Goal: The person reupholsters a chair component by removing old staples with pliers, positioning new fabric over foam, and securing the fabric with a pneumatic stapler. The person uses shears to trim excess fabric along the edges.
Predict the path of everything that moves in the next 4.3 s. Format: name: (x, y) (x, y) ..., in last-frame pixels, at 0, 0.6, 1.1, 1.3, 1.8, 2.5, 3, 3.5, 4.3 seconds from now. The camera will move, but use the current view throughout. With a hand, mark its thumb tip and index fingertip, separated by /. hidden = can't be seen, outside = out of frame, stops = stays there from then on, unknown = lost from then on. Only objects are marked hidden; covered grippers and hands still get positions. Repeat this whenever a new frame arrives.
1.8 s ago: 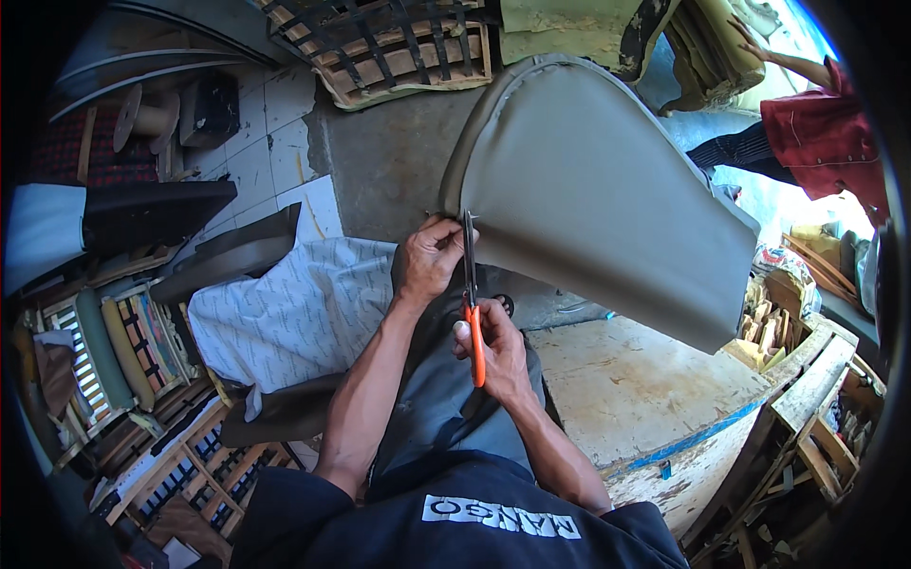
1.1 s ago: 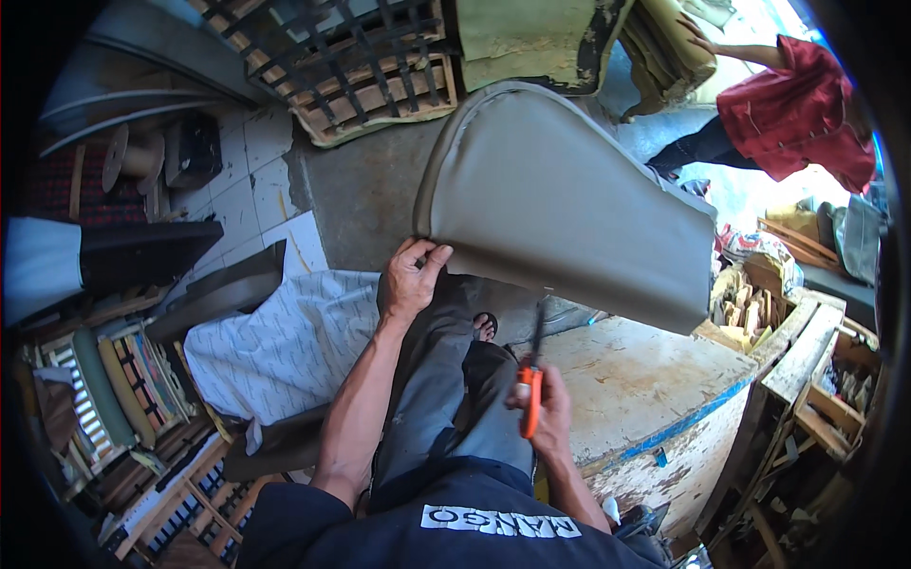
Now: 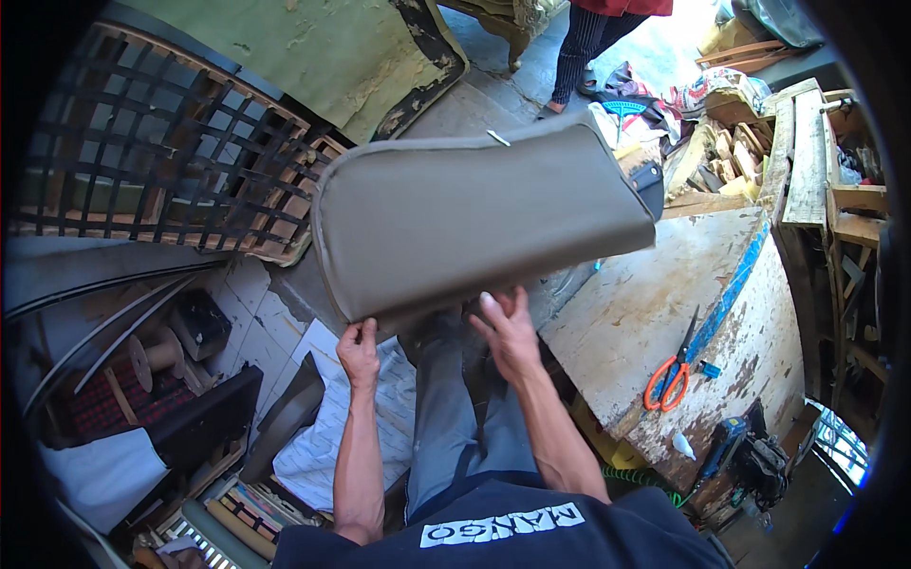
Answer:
blue pneumatic stapler: (726, 444) (726, 444) (726, 444) (726, 444) (726, 444) (715, 434) (715, 537) (610, 357) (606, 276)
metal S-shaped hook: (498, 138) (498, 138) (498, 138) (498, 138) (498, 138) (461, 183) (439, 161) (425, 148) (425, 148)
gray vinyl chair cover: (477, 220) (478, 255) (490, 247) (491, 248) (504, 259) (497, 280) stops
left hand: (371, 319)/(372, 327) (388, 365)/(379, 375) (495, 260)/(501, 208) (493, 263)/(495, 208) (492, 241)/(498, 201) (503, 165)/(504, 159) (452, 154)/(445, 153) (556, 251)/(549, 227) (564, 232)/(560, 208)
right hand: (493, 294)/(504, 283) (485, 318)/(489, 305) (481, 320)/(483, 308) (479, 324)/(479, 313) (586, 400)/(593, 393) (705, 452)/(734, 435) (705, 534)/(704, 539) (584, 379)/(614, 349) (590, 284)/(602, 271)

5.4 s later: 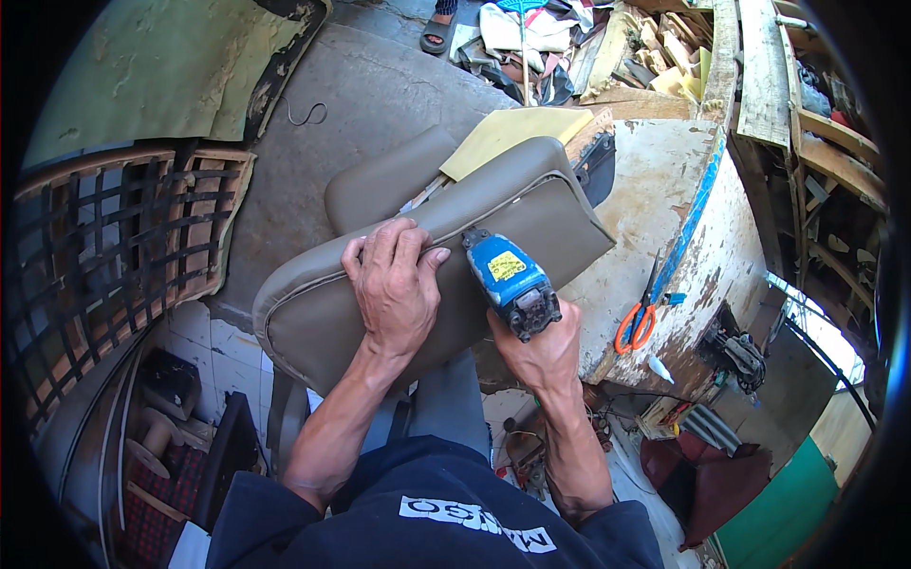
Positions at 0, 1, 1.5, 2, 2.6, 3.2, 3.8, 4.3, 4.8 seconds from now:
blue pneumatic stapler: (510, 282) (454, 315) (441, 310) (406, 340) (518, 411) (588, 393) (561, 435) (512, 379) (538, 368)
left hand: (438, 253)/(425, 241) (383, 271)/(375, 266) (382, 271)/(370, 264) (358, 289)/(334, 242) (420, 371)/(427, 347) (489, 412)/(472, 386) (497, 505)/(481, 486) (483, 418)/(477, 404) (501, 380)/(511, 373)
right hand: (492, 314)/(503, 287) (436, 344)/(453, 322) (426, 334)/(444, 323) (398, 363)/(412, 365) (475, 413)/(480, 402) (555, 403)/(549, 366) (539, 406)/(526, 383) (531, 357)/(531, 355) (544, 352)/(538, 353)

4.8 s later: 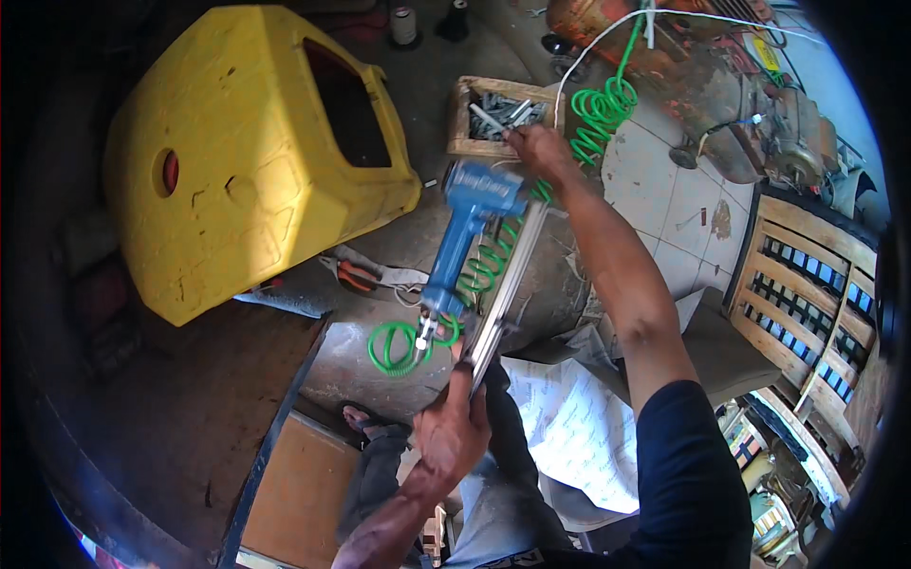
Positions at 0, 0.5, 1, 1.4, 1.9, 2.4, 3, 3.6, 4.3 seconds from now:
blue pneumatic stapler: (481, 242) (454, 95) (447, 116) (441, 300) (459, 326) hidden outside outside outside
strip of staples: hidden hidden (496, 124) (514, 127) (535, 322) hidden hidden hidden hidden
left hand: (477, 389)/(463, 364) (429, 211)/(430, 189) (481, 260)/(463, 241) (494, 391)/(479, 390) (512, 513)/(482, 499) unknown
right hand: (501, 136)/(512, 138) (538, 155)/(528, 146) (514, 126)/(508, 118) (504, 147)/(512, 145) (490, 413)/(529, 355) unknown

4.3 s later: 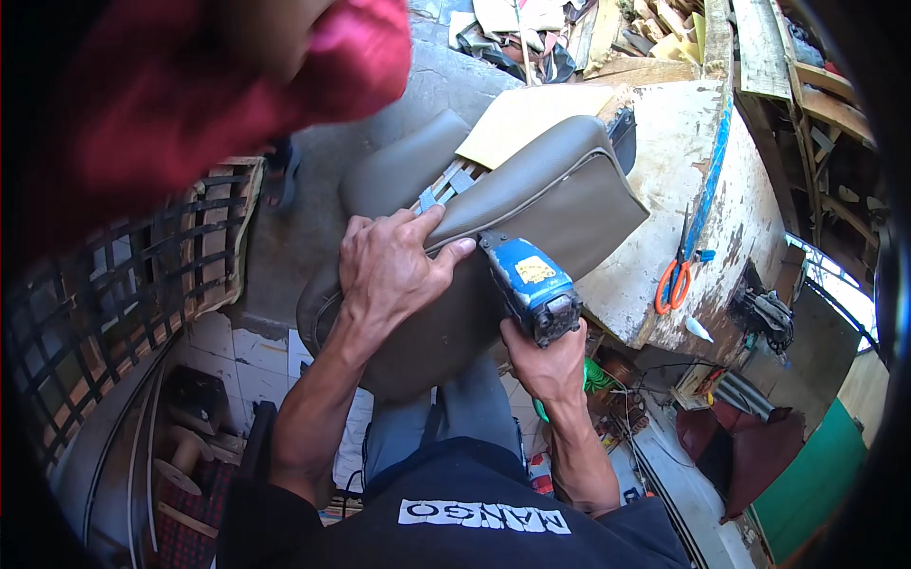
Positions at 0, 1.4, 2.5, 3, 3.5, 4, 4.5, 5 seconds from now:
blue pneumatic stapler: (530, 286) (482, 323) (485, 321) (444, 343) (431, 346) (414, 366) (390, 371) (401, 369)
left hand: (465, 249)/(434, 208) (411, 276)/(389, 237) (394, 300)/(379, 239) (376, 301)/(363, 248) (380, 302)/(364, 250) (365, 329)/(343, 266) (357, 325)/(345, 266) (351, 321)/(344, 265)
right hand: (503, 317)/(515, 309) (448, 356)/(464, 347) (449, 353)/(458, 356) (410, 378)/(424, 374) (406, 390)/(420, 352) (401, 406)/(404, 362) (392, 399)/(395, 367) (402, 401)/(395, 359)

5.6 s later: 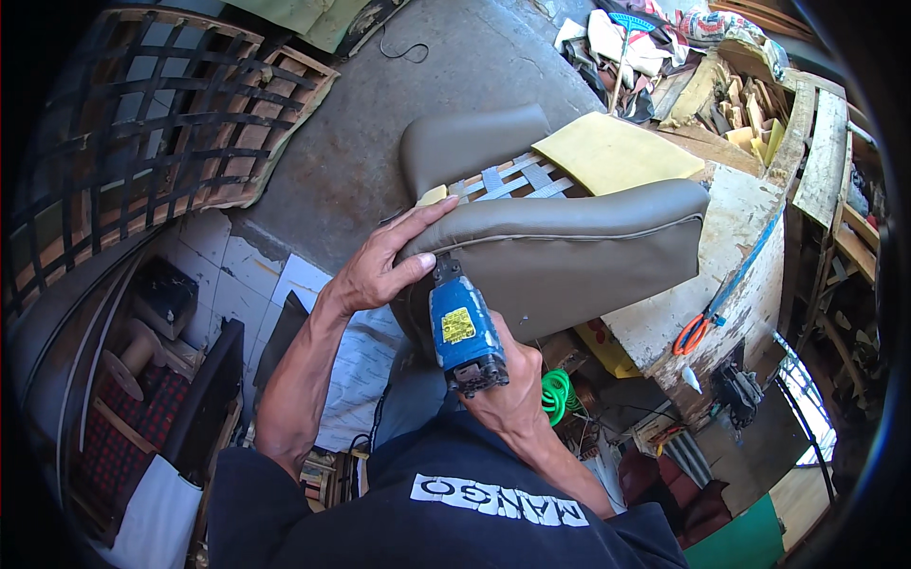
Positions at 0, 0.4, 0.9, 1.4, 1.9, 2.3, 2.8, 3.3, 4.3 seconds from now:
blue pneumatic stapler: (464, 327) (465, 323) (465, 315) (521, 367) (528, 371) (654, 314) (682, 292) (674, 282) (690, 266)
left hand: (429, 265)/(451, 200) (421, 260)/(449, 198) (412, 239)/(447, 196) (438, 239)/(446, 193) (453, 228)/(454, 182) (646, 225)/(643, 166) (666, 206)/(678, 190) (667, 195)/(672, 188) (674, 204)/(674, 191)
right hand: (456, 355)/(470, 316) (452, 352)/(469, 311) (453, 349)/(466, 306) (498, 399)/(510, 369) (509, 397)/(525, 370) (632, 327)/(634, 325) (664, 303)/(659, 308) (661, 293)/(657, 295) (675, 278)/(671, 259)

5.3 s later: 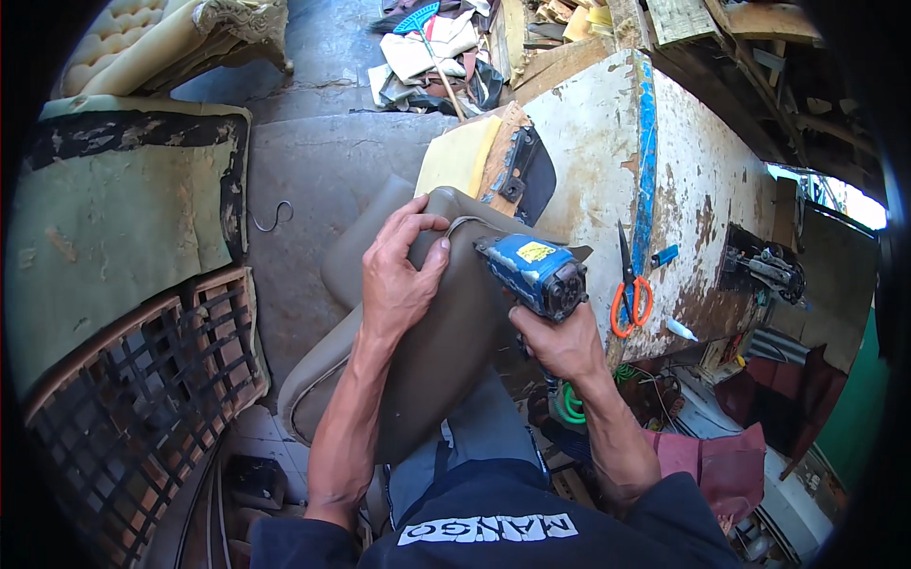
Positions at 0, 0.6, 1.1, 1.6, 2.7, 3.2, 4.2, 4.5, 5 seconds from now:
blue pneumatic stapler: (532, 273) (501, 270) (497, 273) (495, 280) (688, 379) (713, 306) stops
gray vinyl chair cover: (424, 320) (424, 320) (424, 320) (424, 320) (424, 320) (424, 320) (396, 300) (385, 300) (393, 309)
left hand: (440, 243)/(439, 223) (439, 247)/(439, 223) (445, 251)/(444, 225) (434, 249)/(434, 216) (405, 262)/(392, 213) (422, 278)/(413, 225) (361, 206)/(352, 220) (442, 253)/(442, 201) (476, 279)/(483, 226)
right hand: (516, 308)/(517, 300) (496, 304)/(503, 269) (503, 306)/(505, 267) (503, 307)/(502, 275) (671, 382)/(684, 372) (708, 324)/(728, 312) (518, 274)/(504, 277) (494, 266)/(489, 263) (526, 259)/(562, 228)

